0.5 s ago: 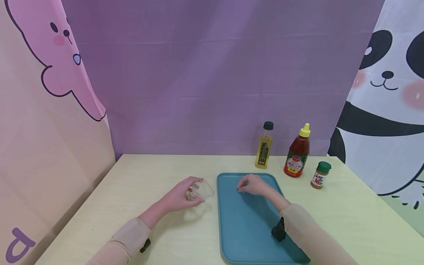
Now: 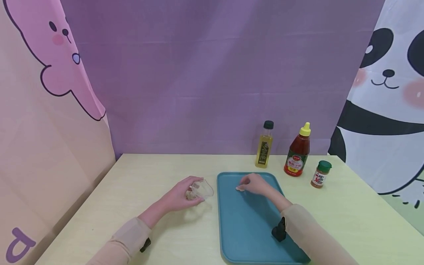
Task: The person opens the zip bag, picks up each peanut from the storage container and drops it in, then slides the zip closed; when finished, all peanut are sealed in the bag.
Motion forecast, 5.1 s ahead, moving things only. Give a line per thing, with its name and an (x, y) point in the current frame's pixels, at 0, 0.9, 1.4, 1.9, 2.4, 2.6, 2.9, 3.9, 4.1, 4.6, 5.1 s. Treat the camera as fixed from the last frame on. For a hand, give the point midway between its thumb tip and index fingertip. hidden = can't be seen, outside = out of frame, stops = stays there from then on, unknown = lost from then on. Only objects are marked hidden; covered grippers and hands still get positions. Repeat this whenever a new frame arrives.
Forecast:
clear zip bag with peanuts: (200, 191) (200, 191) (200, 190) (200, 190) (198, 191) (198, 191) (199, 193) (197, 201) (197, 200) (200, 193) (217, 183)
peanut: (239, 190) (238, 188) (228, 182) (210, 187) hidden hidden hidden hidden hidden hidden hidden
left hand: (212, 186) (213, 187) (213, 186) (212, 186) (212, 186) (211, 185) (211, 186) (209, 181) (207, 183) (205, 179) (216, 171)
right hand: (246, 184) (246, 187) (237, 181) (219, 186) (214, 188) (214, 188) (213, 192) (216, 190) (217, 189) (223, 180) (237, 166)

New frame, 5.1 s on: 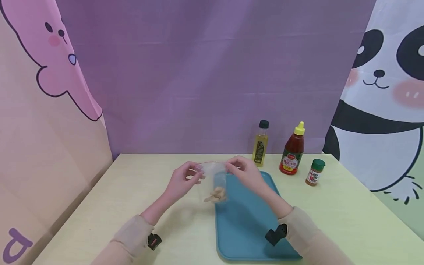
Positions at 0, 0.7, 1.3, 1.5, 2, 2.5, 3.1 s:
clear zip bag with peanuts: (213, 182) (229, 184) (230, 190) (230, 191) (229, 188) (226, 187) hidden
left hand: (212, 170) (224, 171) (232, 173) (231, 174) (227, 173) (220, 171) unknown
right hand: (233, 165) (251, 167) (234, 172) (234, 173) (235, 173) (245, 172) unknown

